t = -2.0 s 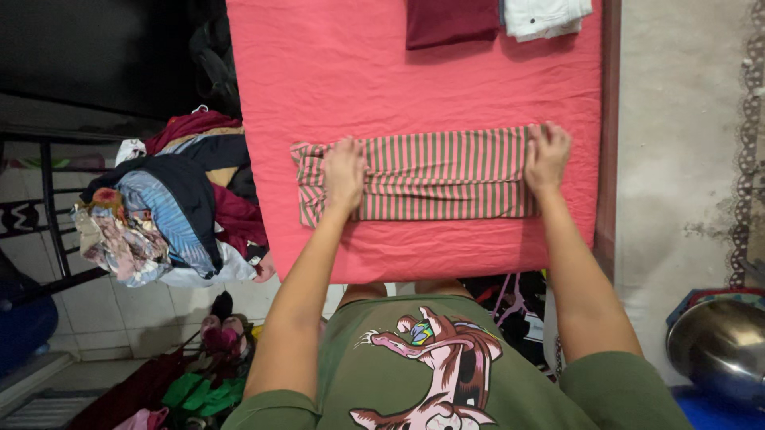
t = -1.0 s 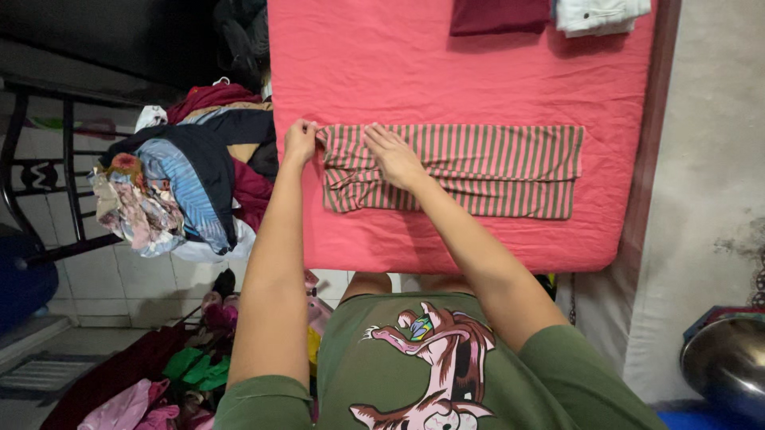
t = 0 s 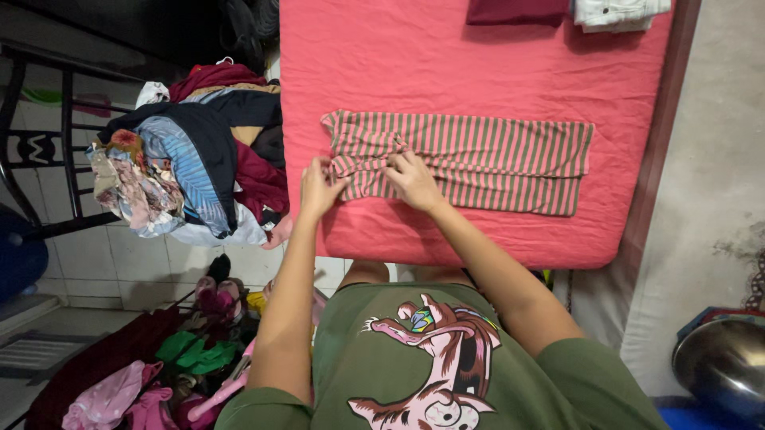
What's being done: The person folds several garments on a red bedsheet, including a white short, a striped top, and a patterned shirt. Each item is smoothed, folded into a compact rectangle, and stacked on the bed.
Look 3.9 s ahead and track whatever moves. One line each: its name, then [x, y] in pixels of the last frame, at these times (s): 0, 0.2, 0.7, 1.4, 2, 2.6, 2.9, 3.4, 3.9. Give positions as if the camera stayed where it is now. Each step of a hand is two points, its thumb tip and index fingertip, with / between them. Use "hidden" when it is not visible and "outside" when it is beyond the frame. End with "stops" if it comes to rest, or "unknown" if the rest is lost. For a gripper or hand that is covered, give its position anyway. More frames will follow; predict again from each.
left hand: [345, 181]/[327, 166] [336, 186]/[327, 187] [335, 191]/[322, 181] [335, 204]/[334, 196] [330, 202]/[331, 195] [328, 201]/[332, 192] [327, 194]/[327, 188] [446, 152]/[450, 121] [386, 133]/[384, 120]
right hand: [390, 177]/[386, 169] [394, 179]/[384, 167] [412, 208]/[408, 199] [434, 214]/[430, 206] [486, 216]/[486, 212] [553, 217]/[552, 211] [567, 219]/[563, 211] [467, 151]/[471, 120] [567, 135]/[573, 118]

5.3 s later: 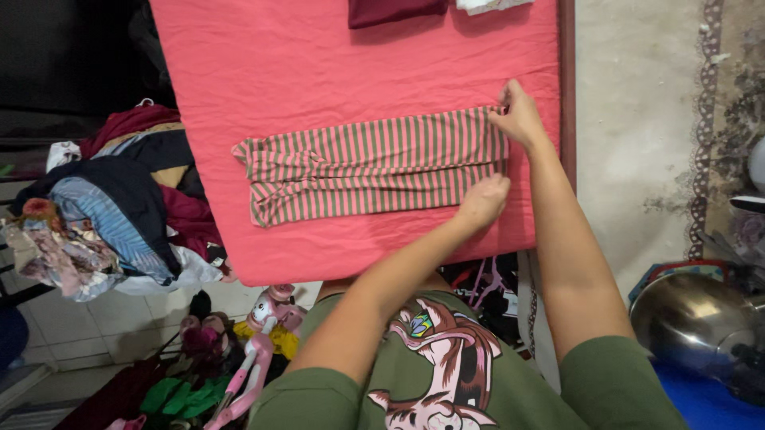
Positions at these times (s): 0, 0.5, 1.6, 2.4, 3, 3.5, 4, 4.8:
pink and green striped top: [377, 166] [342, 172] [340, 172] [344, 162] [316, 161] [313, 167] [301, 169] [298, 169]
left hand: [501, 192]/[504, 185] [373, 200]/[365, 194] [407, 190]/[404, 160] [432, 204]/[430, 190] [379, 199]/[369, 203] [288, 199]/[283, 201] [273, 206]/[260, 207] [307, 206]/[278, 183]
right hand: [492, 112]/[503, 101] [373, 120]/[377, 121] [379, 184]/[365, 158] [424, 114]/[430, 106] [353, 115]/[354, 115] [287, 132]/[287, 125] [264, 130]/[258, 122] [308, 151]/[287, 132]

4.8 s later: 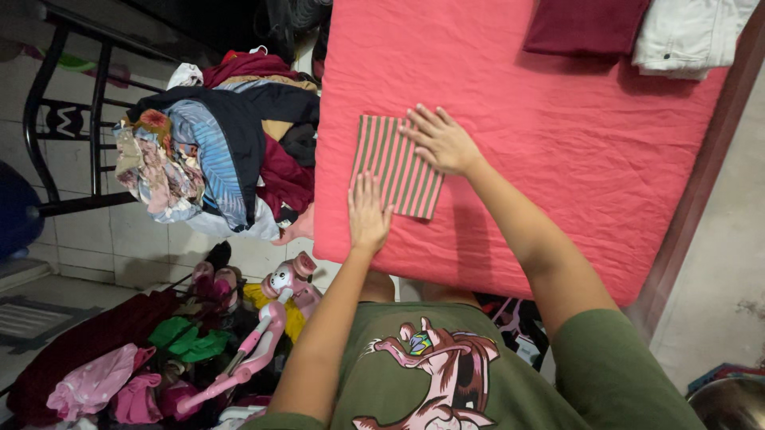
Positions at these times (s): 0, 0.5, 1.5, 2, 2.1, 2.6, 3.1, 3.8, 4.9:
pink and green striped top: [398, 166] [403, 165] [449, 173] [480, 200] [481, 200] [482, 204] [481, 203] [478, 198] [494, 205]
left hand: [393, 203]/[373, 174] [384, 178]/[351, 164] [414, 175]/[377, 121] [450, 197]/[452, 180] [454, 183]/[447, 165] [446, 181]/[446, 171] [450, 159]/[448, 164] [548, 187]/[531, 162] [423, 178]/[419, 179]
right hand: [415, 152]/[401, 127] [407, 176]/[404, 157] [463, 179]/[466, 178] [519, 194]/[530, 176] [523, 189]/[543, 169] [518, 188]/[526, 185] [525, 171]/[522, 172] [517, 210]/[517, 212] [469, 165]/[475, 154]

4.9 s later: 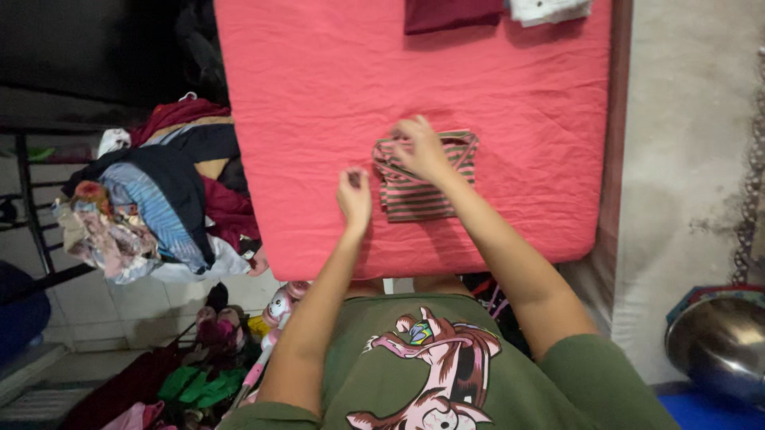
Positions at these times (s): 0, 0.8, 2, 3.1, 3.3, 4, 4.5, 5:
pink and green striped top: [427, 178] [423, 177] [420, 178] [420, 172] [420, 172] [423, 172] [451, 61] outside
left hand: [363, 171]/[361, 172] [385, 188]/[381, 186] [379, 147]/[375, 142] [407, 165]/[399, 144] [417, 190]/[408, 160] [402, 166]/[397, 162] [404, 58]/[392, 34] outside
right hand: [392, 147]/[395, 135] [382, 139]/[391, 132] [465, 140]/[469, 139] [437, 157]/[440, 134] [426, 183]/[428, 154] [443, 164]/[449, 154] [488, 55]/[507, 34] outside

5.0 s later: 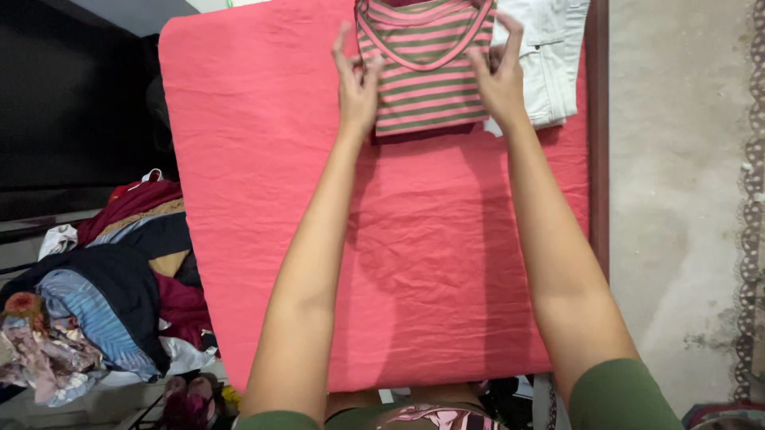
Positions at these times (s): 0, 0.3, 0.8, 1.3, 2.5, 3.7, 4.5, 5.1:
pink and green striped top: [427, 64] [428, 61] [448, 93] stops
multicolored patterned shirt: [43, 350] [43, 350] [43, 350] [43, 350] [113, 348] [414, 267] [429, 303] [404, 250]
left hand: [377, 57]/[345, 29] [387, 91]/[379, 57] [419, 141]/[404, 93] [381, 210]/[382, 198] [79, 370]/[87, 364] [401, 293]/[392, 281] [279, 267]/[279, 267] [372, 221]/[363, 222]
right hand: [474, 52]/[497, 19] [470, 72]/[473, 40] [423, 98]/[416, 61] [408, 113]/[396, 81] [176, 351]/[156, 329] [465, 264]/[478, 255] [644, 277]/[658, 278] [416, 262]/[416, 252]

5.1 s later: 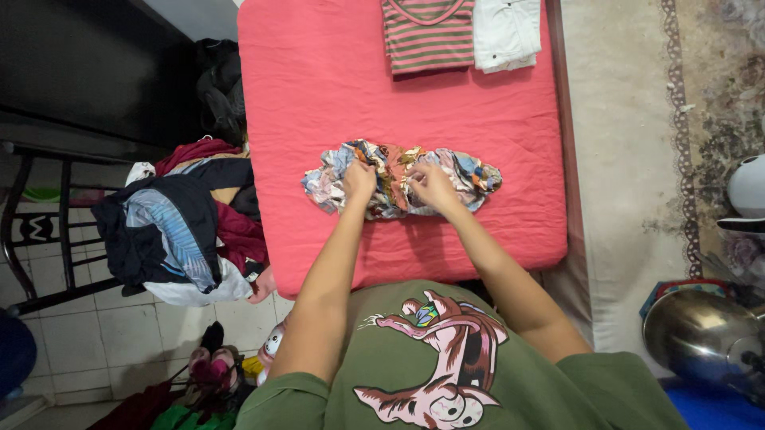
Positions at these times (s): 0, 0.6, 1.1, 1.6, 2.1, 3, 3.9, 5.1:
multicolored patterned shirt: [400, 180] [405, 179] [423, 193] [424, 208] [415, 204] [476, 195] [451, 200] [426, 211]
left hand: [374, 165]/[365, 168] [401, 164]/[393, 160] [412, 182]/[424, 181] [403, 188]/[410, 188] [459, 219]/[458, 239] [388, 204]/[389, 186] [345, 176]/[360, 178] [373, 219]/[379, 215]
right hand: [411, 182]/[410, 175] [413, 189]/[411, 180] [438, 177]/[433, 152] [450, 167]/[452, 169] [439, 195]/[431, 184] [561, 177]/[562, 152] [612, 183]/[624, 165] [482, 192]/[472, 193]

